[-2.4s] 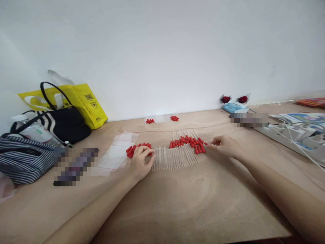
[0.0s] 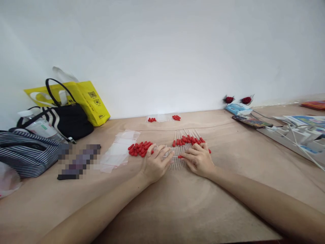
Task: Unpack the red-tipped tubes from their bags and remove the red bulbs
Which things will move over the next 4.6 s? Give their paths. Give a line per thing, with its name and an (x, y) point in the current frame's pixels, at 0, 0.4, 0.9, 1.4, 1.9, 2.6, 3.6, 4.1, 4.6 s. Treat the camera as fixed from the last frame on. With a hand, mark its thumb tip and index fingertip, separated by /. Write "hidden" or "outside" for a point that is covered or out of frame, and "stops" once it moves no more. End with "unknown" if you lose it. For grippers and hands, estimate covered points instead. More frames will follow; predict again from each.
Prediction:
red rubber bulb: (181, 157) (178, 163) (205, 136) (203, 141) hidden hidden hidden hidden hidden
clear glass tube: (172, 156) (169, 163) (159, 146) hidden hidden hidden hidden hidden hidden
red rubber bulb: hidden hidden hidden hidden hidden (198, 135) (179, 164) (193, 140) (206, 140)
clear glass tube: hidden hidden hidden hidden hidden hidden (171, 165) (160, 148) (175, 149)
left hand: (171, 160)/(175, 155) (165, 162)/(167, 164) (160, 146)/(163, 145) (174, 152)/(174, 148) (171, 146)/(170, 144) (160, 153)/(161, 149) (171, 163)/(176, 164) (158, 150)/(162, 148) (174, 154)/(176, 149)
right hand: (183, 158)/(179, 156) (187, 161)/(182, 161) (203, 139)/(202, 137) (196, 146)/(201, 144) (201, 137)/(206, 141) (198, 136)/(199, 138) (181, 165)/(182, 164) (196, 141)/(194, 140) (202, 140)/(205, 143)

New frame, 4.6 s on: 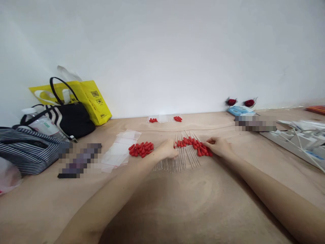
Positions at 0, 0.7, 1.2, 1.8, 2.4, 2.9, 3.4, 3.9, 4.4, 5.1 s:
red rubber bulb: hidden hidden hidden (184, 161) (180, 165) (179, 167) (181, 167) (195, 142) (208, 137) hidden
clear glass tube: hidden hidden hidden (175, 161) (172, 165) (172, 167) (172, 167) (163, 150) (180, 144) hidden
left hand: (175, 156)/(177, 151) (170, 150)/(170, 148) (160, 159)/(161, 159) (175, 163)/(176, 158) (173, 165)/(175, 164) (171, 167)/(174, 167) (172, 167)/(175, 168) (161, 151)/(163, 151) (178, 147)/(181, 143) (179, 151)/(181, 146)
right hand: (204, 142)/(206, 145) (202, 138)/(205, 142) (196, 136)/(199, 139) (181, 163)/(183, 164) (180, 166)/(179, 163) (185, 165)/(179, 166) (188, 166)/(180, 167) (198, 146)/(196, 143) (208, 137)/(211, 141) (196, 142)/(203, 144)

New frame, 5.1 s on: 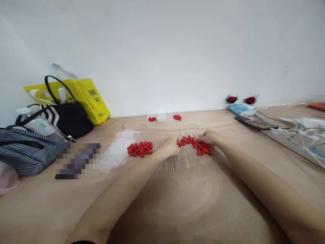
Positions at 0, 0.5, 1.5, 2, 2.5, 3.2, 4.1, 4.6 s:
red rubber bulb: hidden (195, 138) (179, 170) (195, 151) (209, 135) hidden hidden hidden
clear glass tube: hidden (187, 133) (170, 170) (155, 154) (155, 153) (154, 160) hidden hidden
red rubber bulb: hidden hidden hidden hidden hidden hidden (196, 138) (187, 164)
left hand: (178, 151)/(180, 146) (164, 149)/(165, 143) (169, 169)/(172, 170) (153, 155)/(156, 156) (158, 151)/(157, 146) (154, 153)/(154, 154) (160, 172)/(151, 159) (168, 166)/(169, 152)
right hand: (196, 141)/(203, 143) (195, 140)/(196, 140) (181, 170)/(181, 169) (196, 154)/(194, 153) (206, 137)/(207, 138) (199, 131)/(202, 137) (193, 134)/(196, 138) (184, 165)/(185, 165)

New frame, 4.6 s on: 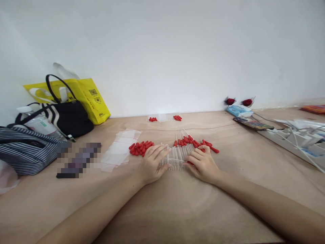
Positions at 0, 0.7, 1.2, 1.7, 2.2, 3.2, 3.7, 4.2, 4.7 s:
red rubber bulb: (188, 163) (181, 166) (192, 159) (206, 131) (207, 139) hidden hidden hidden hidden
clear glass tube: (176, 160) (173, 166) (161, 158) (153, 149) (156, 155) hidden hidden hidden hidden
red rubber bulb: hidden hidden hidden hidden hidden (193, 135) (182, 159) (181, 166) (184, 166)
clear glass tube: hidden hidden hidden hidden hidden (186, 129) (173, 159) (173, 167) (174, 168)
left hand: (170, 165)/(171, 151) (174, 166)/(176, 166) (162, 159)/(165, 160) (156, 145)/(156, 144) (161, 151)/(158, 147) (156, 148)/(157, 147) (175, 162)/(177, 158) (174, 167)/(176, 167) (170, 166)/(173, 166)
right hand: (186, 163)/(186, 163) (181, 167)/(179, 164) (190, 161)/(189, 161) (203, 133)/(206, 136) (204, 136)/(208, 141) (192, 136)/(195, 140) (185, 161)/(186, 161) (185, 167)/(183, 165) (189, 166)/(186, 166)

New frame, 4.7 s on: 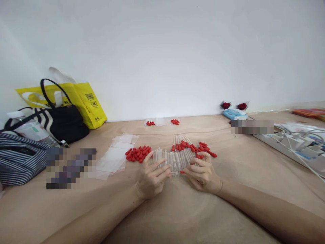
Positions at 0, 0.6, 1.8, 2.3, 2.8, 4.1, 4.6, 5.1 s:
red rubber bulb: (183, 172) (203, 128) hidden hidden hidden hidden hidden hidden
clear glass tube: (172, 174) (176, 145) hidden hidden hidden hidden hidden hidden
red rubber bulb: hidden hidden (181, 144) (186, 159) (179, 168) (195, 141) hidden hidden
clear glass tube: hidden hidden hidden (175, 155) (170, 168) (183, 152) (184, 157) hidden
left hand: (169, 172)/(171, 173) (176, 147)/(178, 150) (157, 158)/(158, 159) (165, 164)/(169, 154) (172, 168)/(176, 167) (184, 155)/(184, 151) (188, 156)/(184, 150) (156, 156)/(156, 157)
right hand: (188, 172)/(184, 172) (202, 131)/(202, 133) (178, 143)/(185, 148) (187, 161)/(191, 162) (180, 170)/(177, 166) (194, 141)/(198, 141) (194, 137)/(195, 139) (180, 142)/(183, 145)

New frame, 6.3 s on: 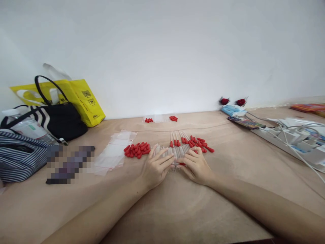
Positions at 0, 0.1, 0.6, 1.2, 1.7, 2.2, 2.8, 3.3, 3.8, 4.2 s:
red rubber bulb: (182, 163) (181, 162) (180, 166) (181, 166) (203, 134) (200, 136) hidden hidden hidden hidden
clear glass tube: (174, 163) (173, 162) (172, 166) (173, 168) (164, 143) (178, 147) (178, 151) hidden hidden hidden
red-tipped glass dropper: hidden hidden hidden hidden hidden hidden hidden (181, 138) (180, 134) (174, 162)
left hand: (172, 164)/(177, 159) (172, 164)/(176, 159) (169, 167)/(175, 165) (170, 167)/(174, 167) (161, 150)/(166, 148) (177, 149)/(179, 148) (177, 149)/(179, 148) (159, 157)/(161, 158) (159, 157)/(161, 154) (171, 163)/(173, 158)
right hand: (179, 165)/(177, 163) (180, 164)/(177, 161) (184, 166)/(180, 166) (188, 167)/(183, 167) (202, 136)/(200, 135) (198, 134)/(199, 135) (188, 135)/(191, 136) (183, 139)/(185, 140) (184, 137)/(185, 138) (183, 162)/(182, 163)

